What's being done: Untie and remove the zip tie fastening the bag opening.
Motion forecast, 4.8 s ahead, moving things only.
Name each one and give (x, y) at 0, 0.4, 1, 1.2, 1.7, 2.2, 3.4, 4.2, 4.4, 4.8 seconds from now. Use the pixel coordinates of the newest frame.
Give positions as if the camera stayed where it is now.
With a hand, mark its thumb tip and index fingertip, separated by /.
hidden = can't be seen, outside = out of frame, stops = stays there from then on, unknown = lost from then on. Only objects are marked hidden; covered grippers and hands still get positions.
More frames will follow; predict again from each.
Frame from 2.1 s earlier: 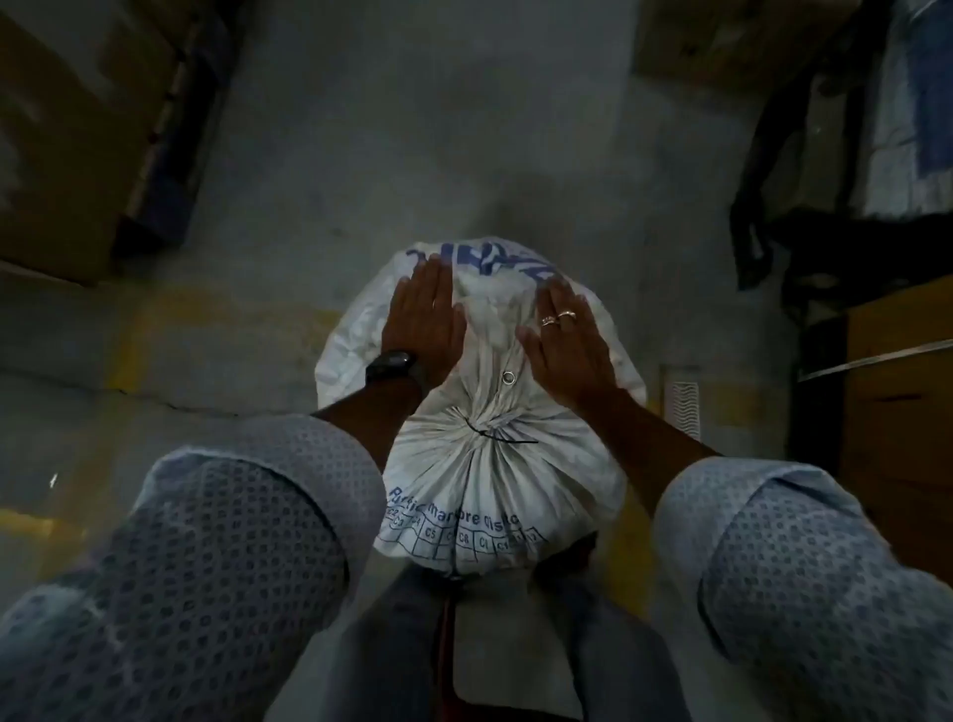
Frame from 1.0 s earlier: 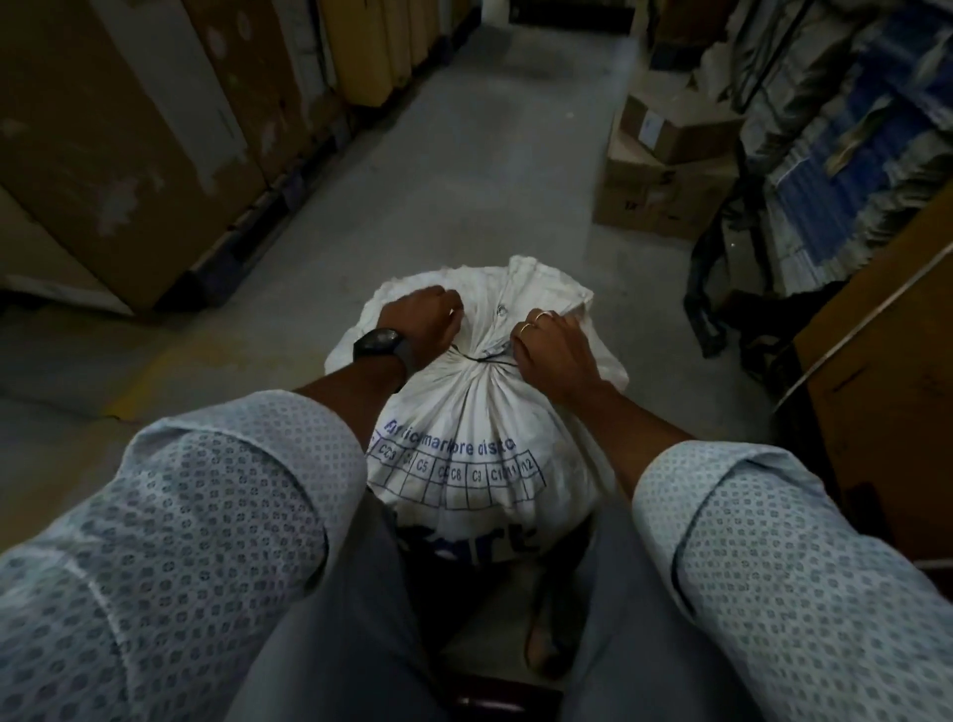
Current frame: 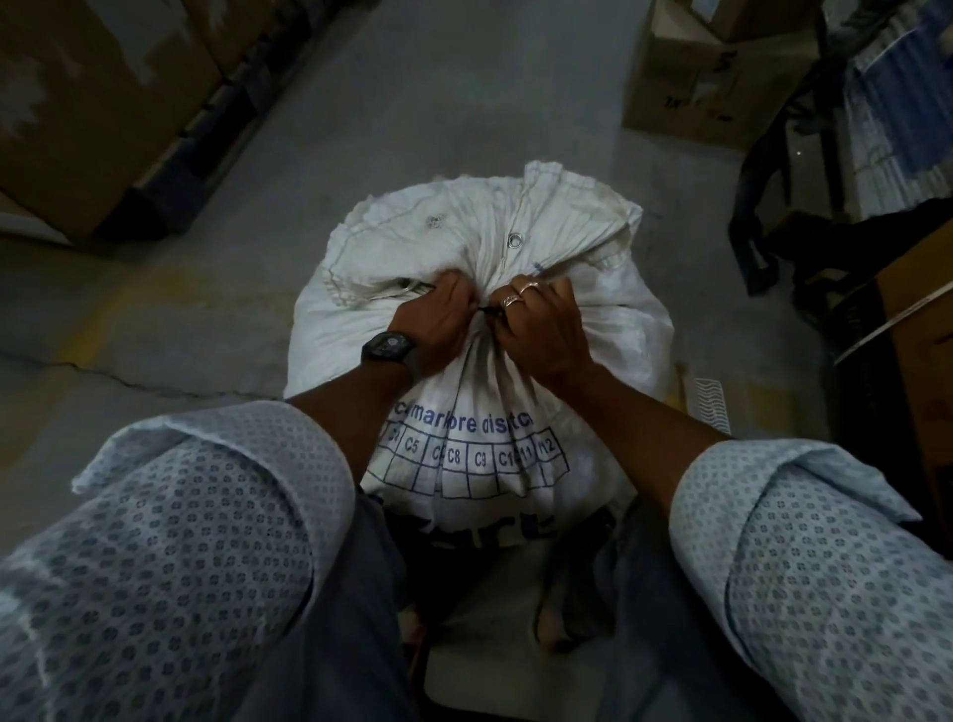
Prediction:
white woven sack with blue print: (479, 357) (478, 361) (480, 363) (482, 364) (482, 371) (485, 390) (433, 307) stops
black zip tie: (485, 310) (481, 307) (493, 303) (496, 303) (492, 304) (540, 298) (757, 343) (753, 423) (726, 425) (715, 428)
left hand: (474, 307)/(464, 300) (467, 307)/(466, 297) (487, 309)/(473, 298) (490, 309)/(478, 294) (463, 301)/(456, 293) (531, 321)/(512, 327) (770, 367)/(774, 371) (743, 408)/(685, 404) (719, 429)/(684, 406) (728, 427)/(707, 401)
right hand: (494, 304)/(501, 304) (494, 300)/(497, 302) (513, 300)/(515, 298) (511, 301)/(518, 299) (533, 302)/(534, 291) (574, 298)/(584, 300) (796, 407)/(804, 434) (743, 463)/(750, 476) (732, 457)/(751, 467) (747, 453)/(755, 462)

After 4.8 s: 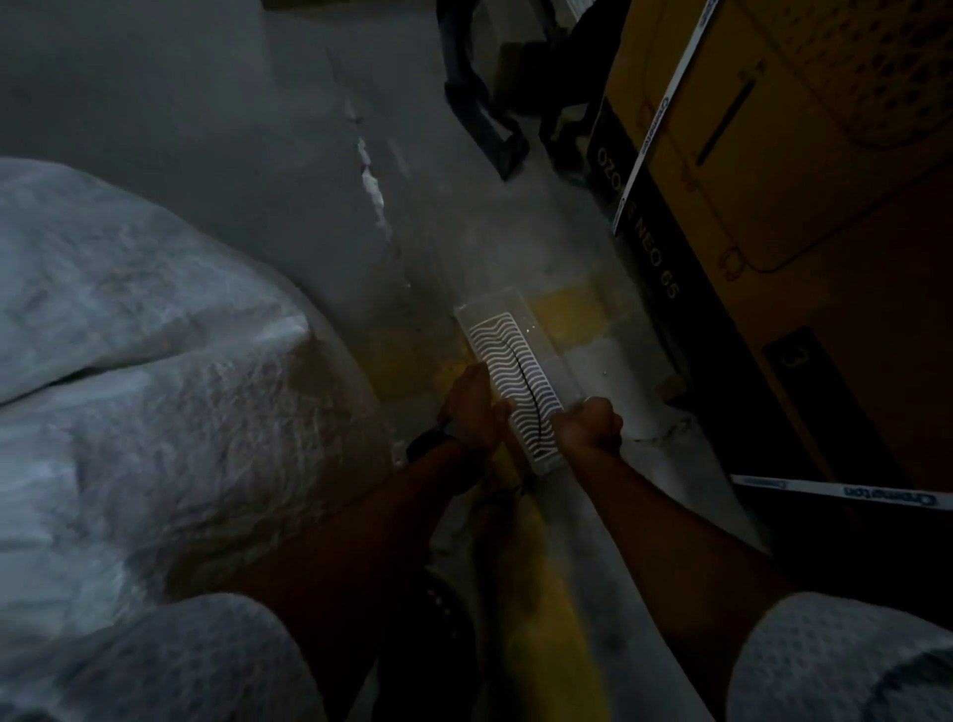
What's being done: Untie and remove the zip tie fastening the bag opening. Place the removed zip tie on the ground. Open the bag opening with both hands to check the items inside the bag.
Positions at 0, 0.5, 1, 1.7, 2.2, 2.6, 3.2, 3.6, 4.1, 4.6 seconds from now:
white woven sack with blue print: (149, 395) (149, 395) (149, 395) outside outside outside outside outside outside outside
left hand: (513, 399)/(482, 367) (385, 257)/(397, 257) unknown
right hand: (558, 410)/(574, 411) (486, 316)/(521, 331) unknown

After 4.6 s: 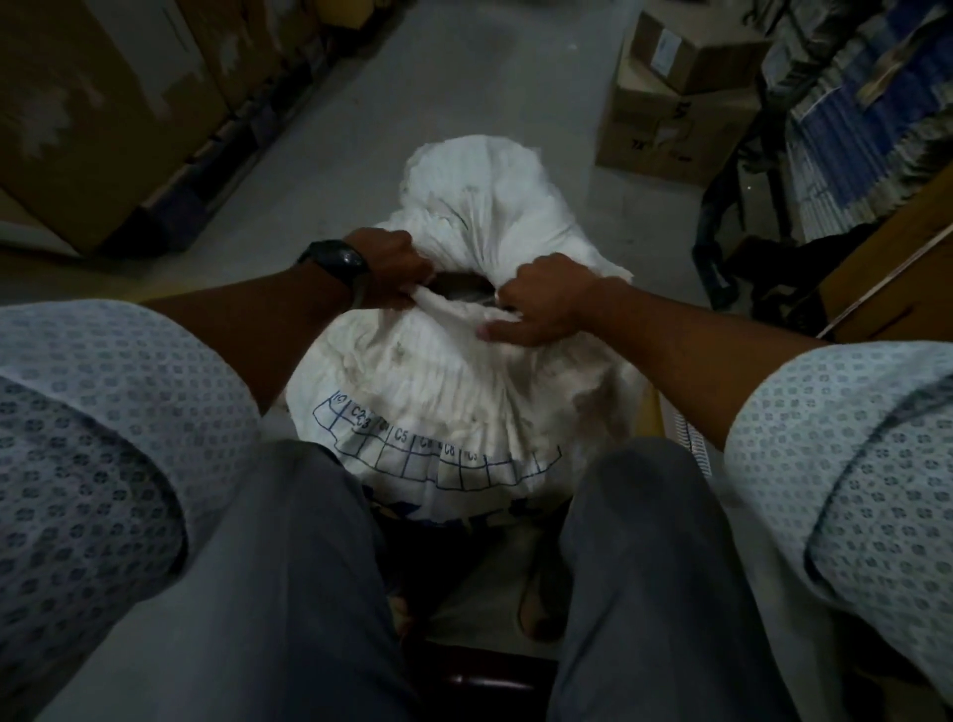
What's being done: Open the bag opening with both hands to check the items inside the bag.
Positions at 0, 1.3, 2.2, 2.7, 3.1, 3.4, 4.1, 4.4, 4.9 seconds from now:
white woven sack with blue print: (469, 350) (480, 362) (480, 376) (488, 378) (485, 355) (480, 350) (474, 339) (463, 347) (466, 349)
left hand: (409, 303)/(424, 275) (383, 354)/(398, 320) (539, 366)/(500, 349) (570, 339)/(522, 345) (468, 283)/(448, 253) (447, 285)/(433, 241) (377, 207)/(352, 201) (387, 194)/(361, 215) (383, 266)/(423, 263)
right hand: (484, 330)/(520, 313) (608, 286)/(630, 257) (556, 277)/(578, 258) (600, 207)/(635, 169) (529, 245)/(518, 230) (546, 260)/(552, 227) (549, 231)/(570, 215) (438, 270)/(439, 257) (429, 312)/(447, 312)

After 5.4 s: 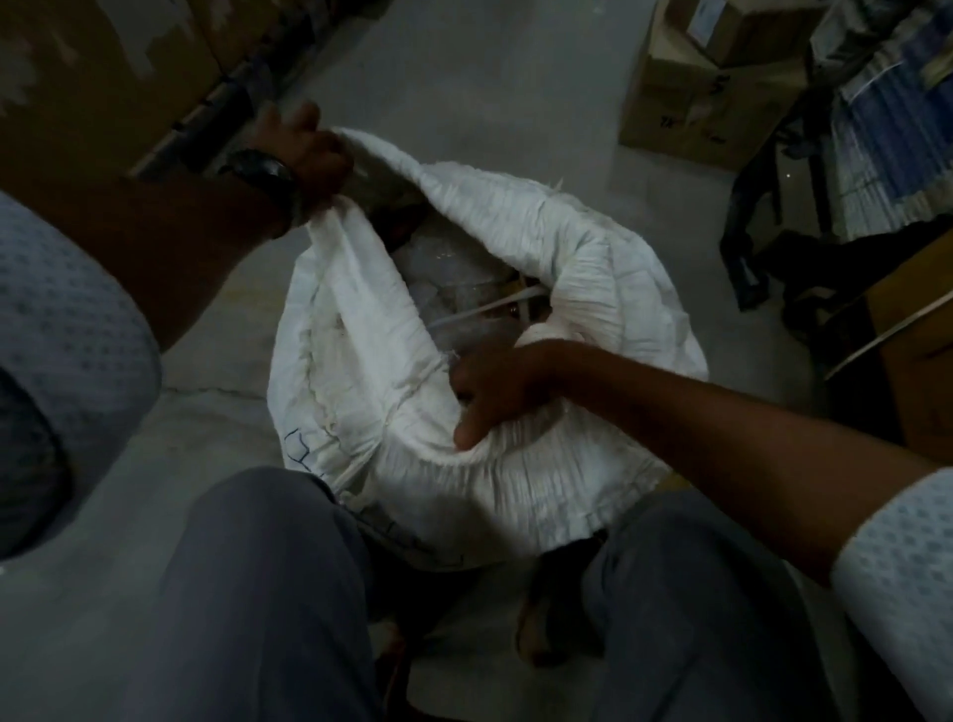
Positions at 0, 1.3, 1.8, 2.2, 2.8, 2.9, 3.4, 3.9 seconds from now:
white woven sack with blue print: (469, 350) (484, 353) (495, 359) (503, 395) (493, 369) stops
left hand: (312, 197)/(321, 188) (438, 272)/(452, 237) (498, 249)/(458, 278) (513, 418)/(453, 418) (461, 268)/(418, 223) (471, 311)/(449, 272) (470, 288)/(467, 284) (418, 368)/(416, 280)
right hand: (452, 442)/(463, 415) (579, 267)/(584, 252) (551, 248)/(576, 282) (565, 404)/(592, 400) (570, 276)/(597, 239) (557, 306)/(582, 274) (579, 279)/(580, 267) (630, 362)/(622, 319)

